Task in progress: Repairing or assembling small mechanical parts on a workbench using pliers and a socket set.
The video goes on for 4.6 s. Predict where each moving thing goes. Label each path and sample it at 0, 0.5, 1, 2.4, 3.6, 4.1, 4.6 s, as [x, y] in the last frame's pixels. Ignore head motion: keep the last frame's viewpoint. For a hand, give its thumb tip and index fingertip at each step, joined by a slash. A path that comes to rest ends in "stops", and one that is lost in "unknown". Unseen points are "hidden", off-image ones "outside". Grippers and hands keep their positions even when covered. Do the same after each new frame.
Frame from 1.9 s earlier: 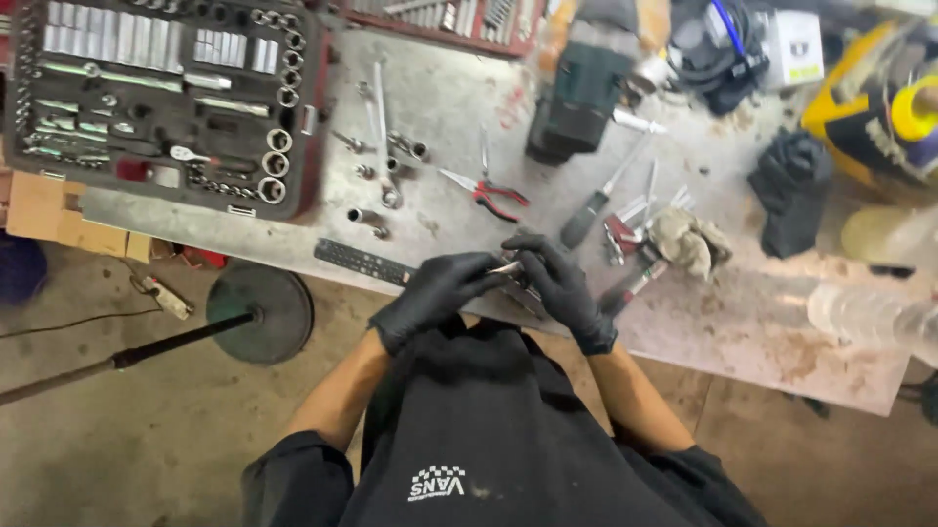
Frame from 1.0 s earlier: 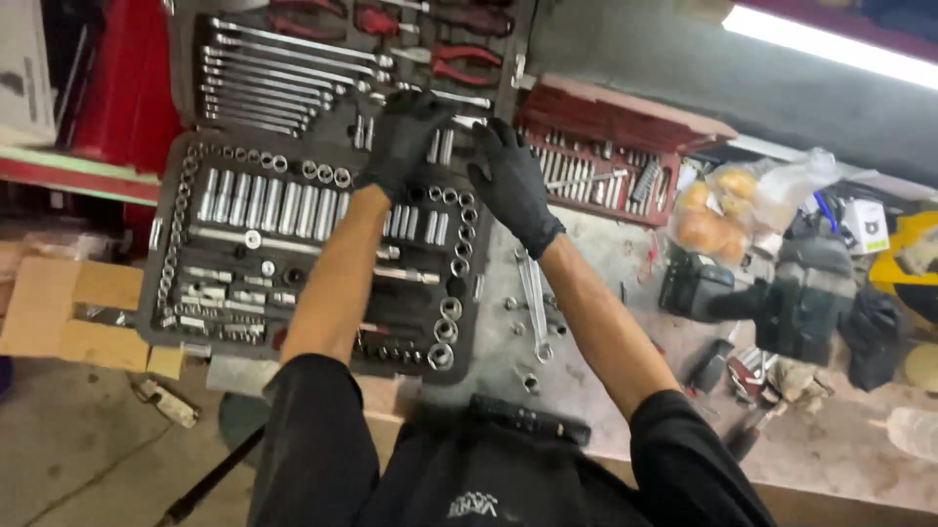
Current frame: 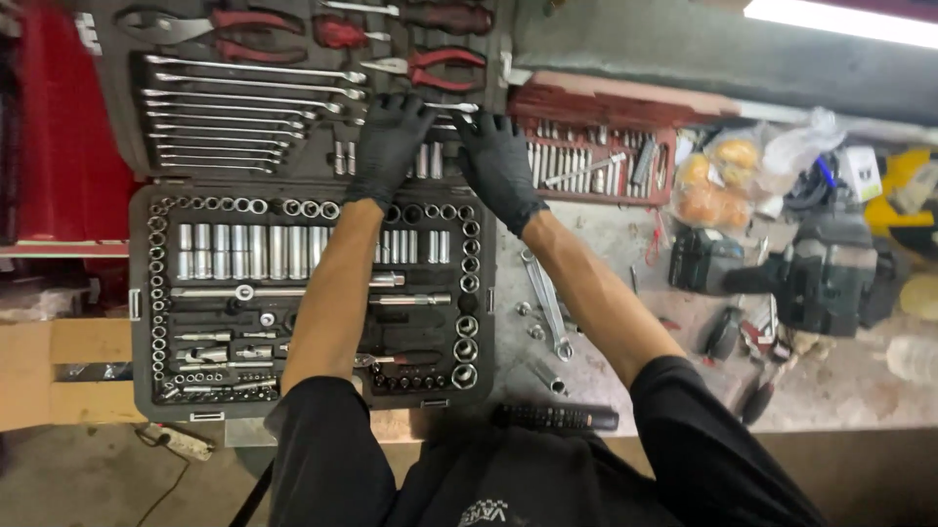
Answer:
hex key set in red holder: [762, 338] [762, 338] [762, 338] [770, 334] [754, 306] [932, 396] outside
long silver hex key: hidden hidden hidden hidden [790, 389] [873, 400] outside
left hand: [419, 124]/[433, 108] [435, 142]/[426, 113] [609, 295]/[623, 237] [781, 325]/[778, 316] [790, 396]/[791, 372] [852, 415]/[842, 403] outside
right hand: [458, 151]/[451, 111] [452, 143]/[453, 117] [631, 328]/[637, 312] [783, 330]/[784, 311] [755, 316]/[767, 298] [922, 403]/[912, 388] outside

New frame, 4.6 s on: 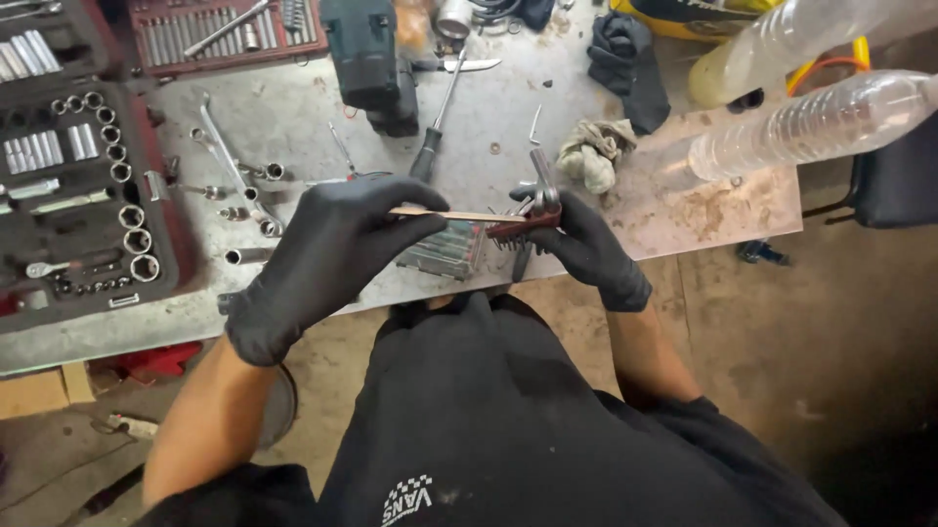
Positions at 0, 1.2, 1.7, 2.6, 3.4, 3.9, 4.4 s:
hex key set in red holder: [528, 224] [497, 233] [476, 246] [469, 240] [486, 223] [490, 223] [497, 223]
long silver hex key: [454, 215] hidden [452, 198] [470, 208] [506, 180] [491, 187] [497, 179]
left hand: [438, 219]/[444, 202] [449, 204]/[440, 244] [468, 227]/[464, 177] [482, 266]/[480, 226] [471, 232]/[458, 218] [482, 226]/[471, 207] [485, 223]/[474, 203]
right hand: [525, 230]/[519, 190] [491, 251]/[488, 223] [493, 245]/[486, 225] [502, 249]/[506, 223] [521, 236]/[522, 205] [513, 235]/[519, 211] [516, 232]/[517, 199]

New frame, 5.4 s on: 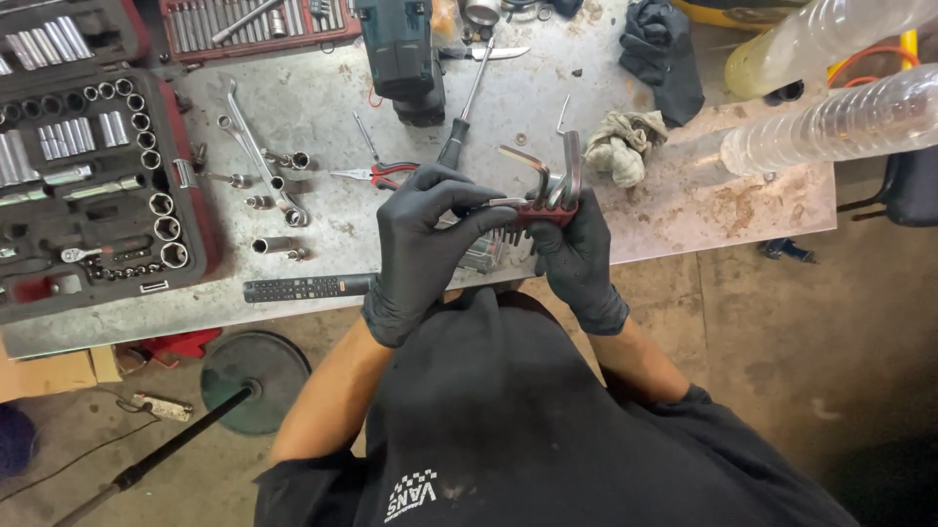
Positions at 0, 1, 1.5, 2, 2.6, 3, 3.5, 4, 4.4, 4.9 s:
hex key set in red holder: [539, 214] [552, 202] [536, 202] [520, 223] [533, 206] [540, 205] [536, 207] [536, 206] [543, 199] [550, 198]
long silver hex key: [525, 160] [516, 177] [510, 189] hidden hidden hidden hidden hidden hidden hidden
left hand: [512, 204]/[499, 191] [539, 189]/[547, 170] [532, 214]/[530, 167] [555, 218]/[565, 177] [519, 206]/[513, 176] [527, 200]/[497, 181] [520, 214]/[488, 183] [517, 215]/[509, 183] [541, 189]/[534, 175] [549, 182]/[514, 174]
right hand: [545, 223]/[547, 200] [545, 209]/[557, 198] [537, 210]/[544, 191] [521, 226]/[537, 211] [525, 213]/[535, 191] [528, 209]/[539, 187] [523, 213]/[538, 198] [531, 215]/[545, 187] [527, 211]/[552, 170] [535, 208]/[551, 201]

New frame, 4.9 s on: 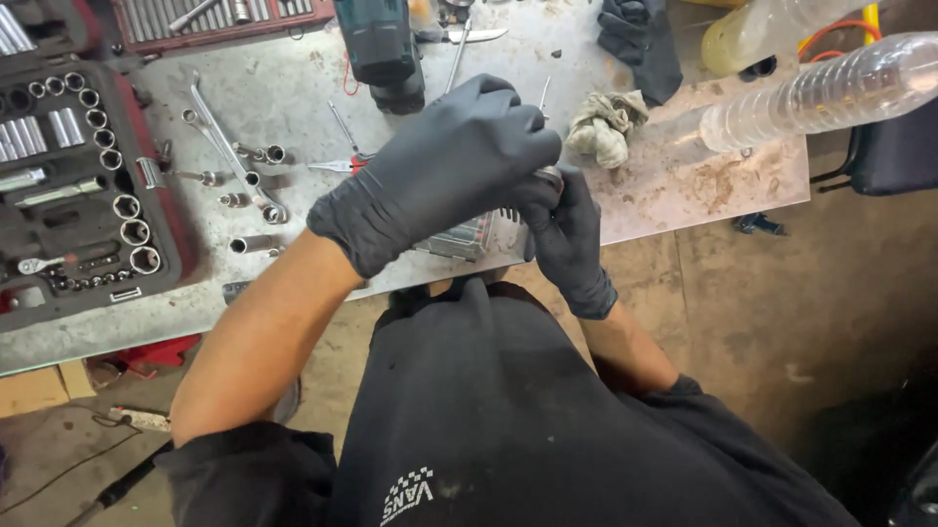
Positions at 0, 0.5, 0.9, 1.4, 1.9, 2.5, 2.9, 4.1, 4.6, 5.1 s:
hex key set in red holder: [544, 184] [533, 175] [389, 189] outside outside outside outside outside outside outside
left hand: [543, 168]/[509, 162] [528, 176]/[516, 147] [406, 172]/[398, 146] outside outside outside outside outside outside [126, 233]/[136, 219]
right hand: [528, 195]/[544, 188] [531, 191]/[540, 182] [454, 181]/[463, 166] [50, 206]/[53, 179] outside outside outside outside outside [49, 198]/[62, 183]

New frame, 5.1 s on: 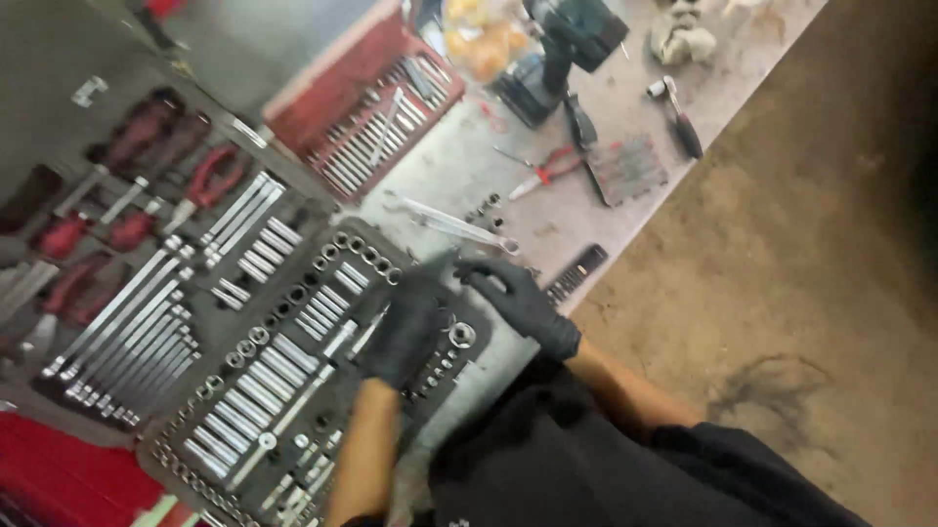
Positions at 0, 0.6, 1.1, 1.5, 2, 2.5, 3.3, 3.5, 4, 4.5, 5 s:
ratchet with black and red handle: [682, 122] [682, 122] [677, 107] [668, 126] [623, 218] [394, 364] [387, 380] [388, 385] stops
short chrome socket: [657, 89] [657, 89] [661, 91] [656, 110] [531, 240] [344, 426] [295, 448] [252, 450] hidden hidden hidden
left hand: [457, 312]/[458, 297] [661, 210]/[652, 199] [680, 135]/[661, 129] [676, 83]/[657, 81] [542, 241]/[545, 235] [345, 419]/[331, 432] [301, 446]/[279, 457] [255, 445]/[237, 457] [252, 370]/[230, 359] [427, 288]/[415, 290] [608, 195]/[597, 173]
right hand: [466, 276]/[456, 267] [703, 198]/[684, 199] [683, 97]/[683, 80] [682, 115]/[677, 95] [620, 208]/[609, 185] [407, 389]/[377, 396] [383, 405]/[374, 409] [386, 412]/[372, 411] [386, 350]/[372, 349] [495, 264]/[481, 261] [639, 180]/[628, 173]

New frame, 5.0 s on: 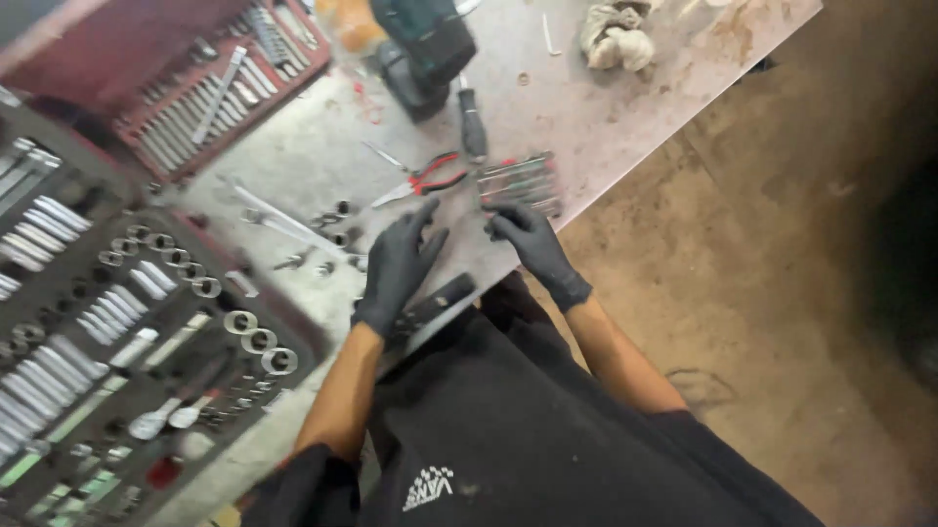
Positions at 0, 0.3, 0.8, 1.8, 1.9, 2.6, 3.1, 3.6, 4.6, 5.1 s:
short chrome socket: hidden hidden hidden hidden hidden hidden hidden hidden [133, 211] [237, 224]
long black-handled screwdriver: [467, 102] [469, 99] [476, 238] [283, 279] [305, 290] stops
small thin metal bit: hidden hidden hidden hidden hidden hidden hidden hidden [195, 190] [317, 155]
left hand: [443, 232]/[436, 204] [509, 119]/[470, 91] [500, 273]/[467, 245] [251, 273]/[256, 273] [240, 261]/[238, 250] [205, 281]/[201, 274] [166, 206]/[160, 204] [153, 150]/[140, 130] [159, 197]/[141, 198] [255, 205]/[244, 206]
right hand: [490, 217]/[485, 204] [563, 140]/[551, 128] [535, 182]/[522, 181] [434, 225]/[419, 225] [430, 225]/[416, 222] [208, 225]/[186, 205] [208, 204]/[199, 198] [205, 215]/[197, 218] [226, 188]/[203, 183] [327, 165]/[321, 152]

